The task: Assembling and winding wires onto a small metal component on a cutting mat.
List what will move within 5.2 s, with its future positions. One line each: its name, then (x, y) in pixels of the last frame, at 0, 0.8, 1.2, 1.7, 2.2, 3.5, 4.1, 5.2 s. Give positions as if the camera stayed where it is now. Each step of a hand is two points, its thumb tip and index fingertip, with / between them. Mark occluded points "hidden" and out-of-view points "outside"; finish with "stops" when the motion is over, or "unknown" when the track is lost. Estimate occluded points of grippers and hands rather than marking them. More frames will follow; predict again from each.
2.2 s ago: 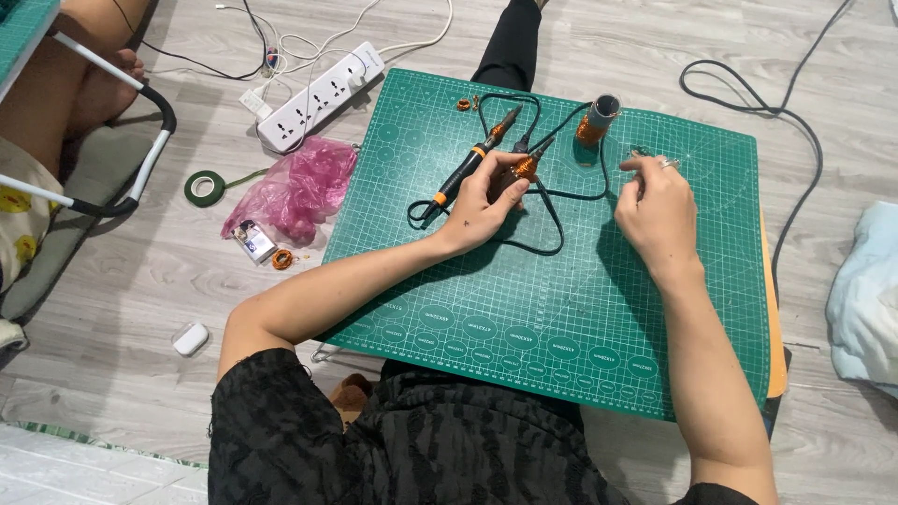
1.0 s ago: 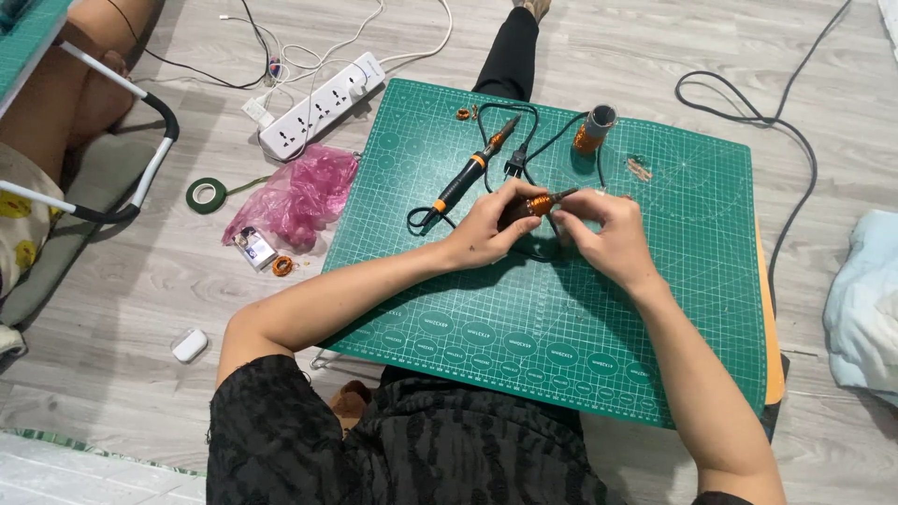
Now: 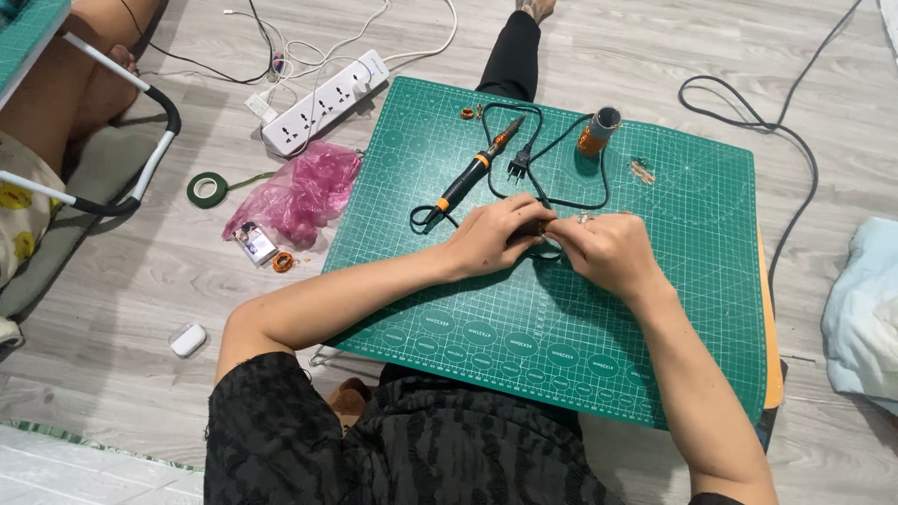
soldering iron with dark handle and copper-coloured collar: (530, 227) (545, 244) (545, 231) (538, 213) (531, 208) (529, 235) stops
left hand: (541, 238)/(552, 216) (552, 250)/(568, 229) (548, 238)/(558, 217) (545, 221)/(549, 196) (542, 217)/(541, 194) (541, 225)/(545, 221) (540, 223)/(553, 202) (541, 224)/(552, 212)
right hand: (560, 220)/(551, 224) (563, 220)/(565, 219) (566, 213)/(560, 212) (557, 228)/(553, 227) (557, 231)/(554, 232) (558, 217)/(553, 207) (565, 204)/(556, 200) (565, 213)/(560, 194)

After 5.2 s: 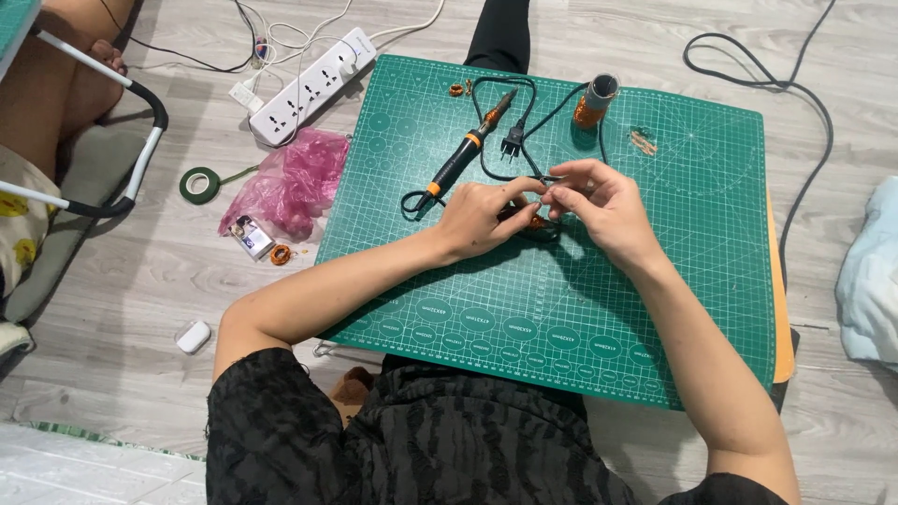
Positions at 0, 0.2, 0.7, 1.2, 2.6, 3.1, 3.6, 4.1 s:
small copper wire coil: hidden hidden hidden hidden (574, 210) (571, 215) (596, 192) (617, 171)
left hand: (532, 205)/(543, 190) (533, 202)/(545, 187) (535, 213)/(541, 192) (534, 215)/(549, 191) (530, 198)/(533, 195) (536, 209)/(537, 206) (538, 215)/(534, 213) (537, 210)/(528, 210)
right hand: (557, 191)/(551, 171) (556, 191)/(553, 179) (551, 199)/(552, 185) (554, 197)/(552, 181) (553, 196)/(551, 190) (552, 194)/(550, 186) (567, 188)/(590, 163) (593, 168)/(622, 164)

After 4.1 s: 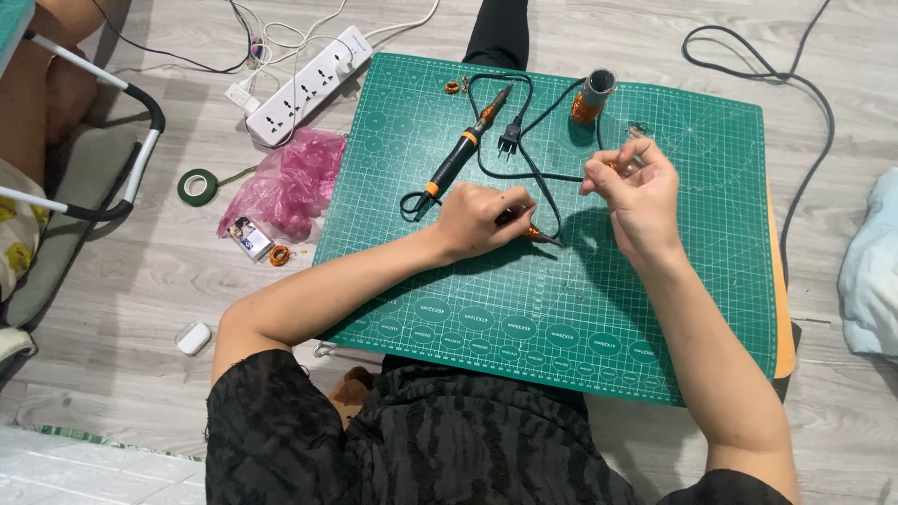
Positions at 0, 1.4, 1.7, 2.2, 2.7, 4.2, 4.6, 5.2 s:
soldering iron with dark handle and copper-coloured collar: (518, 223) (512, 211) (520, 222) (515, 216) (510, 210) (494, 183) (474, 163) (475, 165)
small copper wire coil: (613, 167) (605, 199) (625, 173) (620, 165) hidden hidden hidden (655, 170)
left hand: (533, 208)/(524, 208) (520, 188)/(519, 190) (525, 199)/(527, 200) (524, 192)/(526, 192) (519, 188)/(522, 187) (501, 158)/(499, 155) (475, 134)/(475, 133) (477, 135)/(477, 132)
right hand: (589, 164)/(617, 160) (587, 213)/(582, 192) (593, 172)/(602, 152) (595, 153)/(596, 151) (601, 152)/(605, 137) (653, 124)/(665, 110) (622, 185)/(625, 158) (625, 175)/(630, 148)

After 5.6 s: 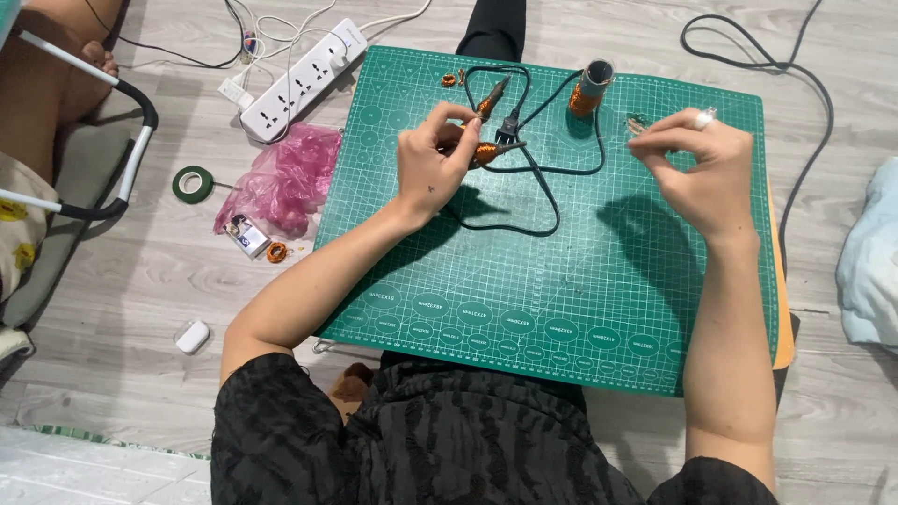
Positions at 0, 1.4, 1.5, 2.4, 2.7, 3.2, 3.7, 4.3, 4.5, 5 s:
soldering iron with dark handle and copper-coloured collar: (476, 154) (482, 165) (479, 162) (480, 165) (480, 166) (490, 184) (502, 207) (517, 213) (515, 192) (513, 186)
left hand: (476, 125)/(478, 124) (484, 135)/(482, 131) (480, 132)/(481, 129) (482, 135)/(482, 133) (486, 139)/(484, 135) (502, 160)/(501, 154) (513, 185)/(515, 181) (532, 223)/(540, 204) (532, 206)/(537, 181) (526, 200)/(525, 176)
right hand: (635, 148)/(632, 140) (700, 108)/(710, 90) (704, 108)/(714, 91) (667, 160)/(657, 137) (687, 125)/(682, 116) (651, 164)/(660, 146) (540, 192)/(535, 189) (565, 179)/(554, 173) (562, 193)/(552, 186) (545, 213)/(537, 211)

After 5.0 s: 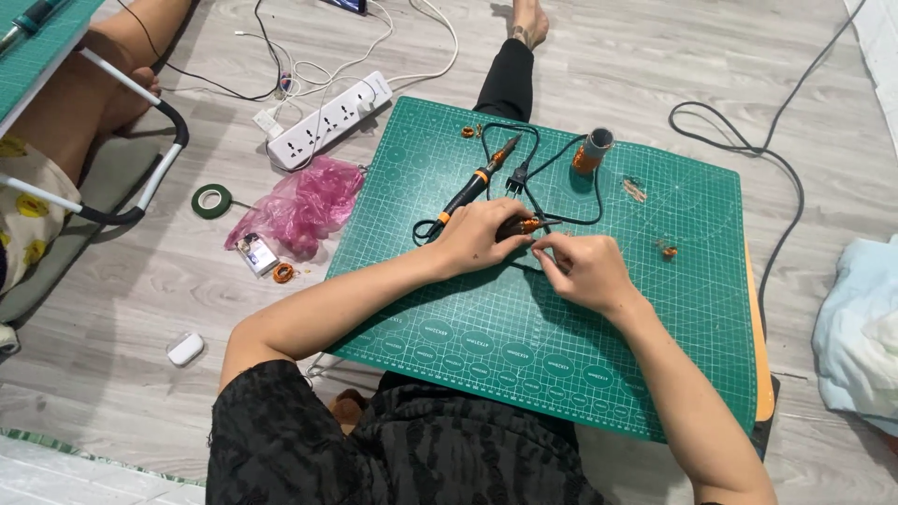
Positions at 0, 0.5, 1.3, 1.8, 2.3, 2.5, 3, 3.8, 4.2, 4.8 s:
soldering iron with dark handle and copper-coloured collar: (518, 226) (520, 256) (516, 217) (519, 243) (519, 219) (520, 231) (519, 249) (519, 223) (525, 226) (527, 226)
small copper wire coil: (669, 252) (652, 247) (635, 227) hidden hidden hidden hidden hidden hidden hidden
left hand: (529, 239)/(529, 217) (531, 266)/(552, 224) (535, 234)/(528, 206) (535, 254)/(538, 229) (540, 239)/(537, 207) (532, 247)/(535, 222) (535, 264)/(545, 229) (537, 237)/(534, 212) (526, 237)/(539, 213) (529, 237)/(539, 214)
right hand: (545, 252)/(538, 249) (546, 234)/(548, 236) (544, 237)/(539, 235) (550, 224)/(546, 230) (544, 233)/(540, 238) (542, 237)/(545, 241) stops

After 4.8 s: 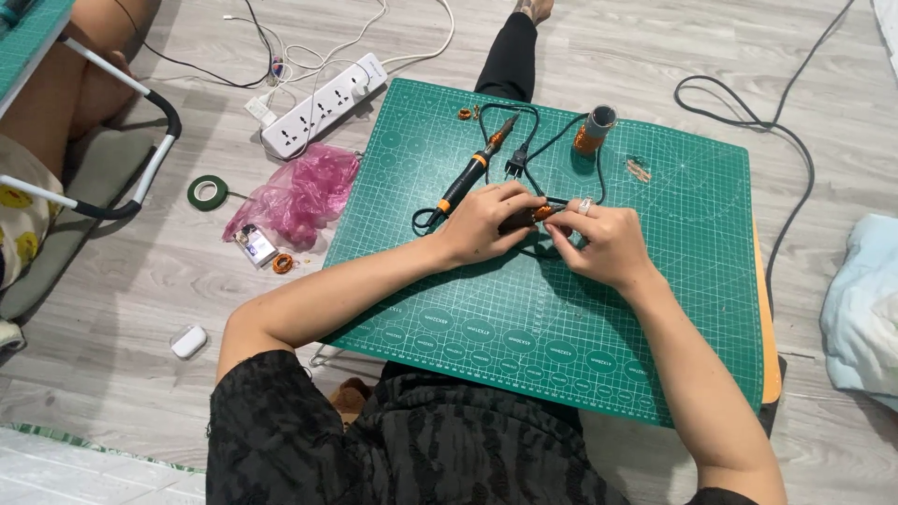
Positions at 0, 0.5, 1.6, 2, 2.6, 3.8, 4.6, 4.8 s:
left hand: (531, 227)/(542, 203) (529, 229)/(541, 204) (534, 229)/(545, 204) (535, 235)/(537, 216) (539, 231)/(537, 221) (530, 207)/(533, 211) stops
right hand: (551, 225)/(552, 226) (548, 230)/(549, 230) (547, 229)/(548, 231) (548, 230)/(548, 233) (549, 218)/(547, 220) (581, 190)/(584, 177) (585, 189)/(592, 173) (584, 192)/(591, 179)

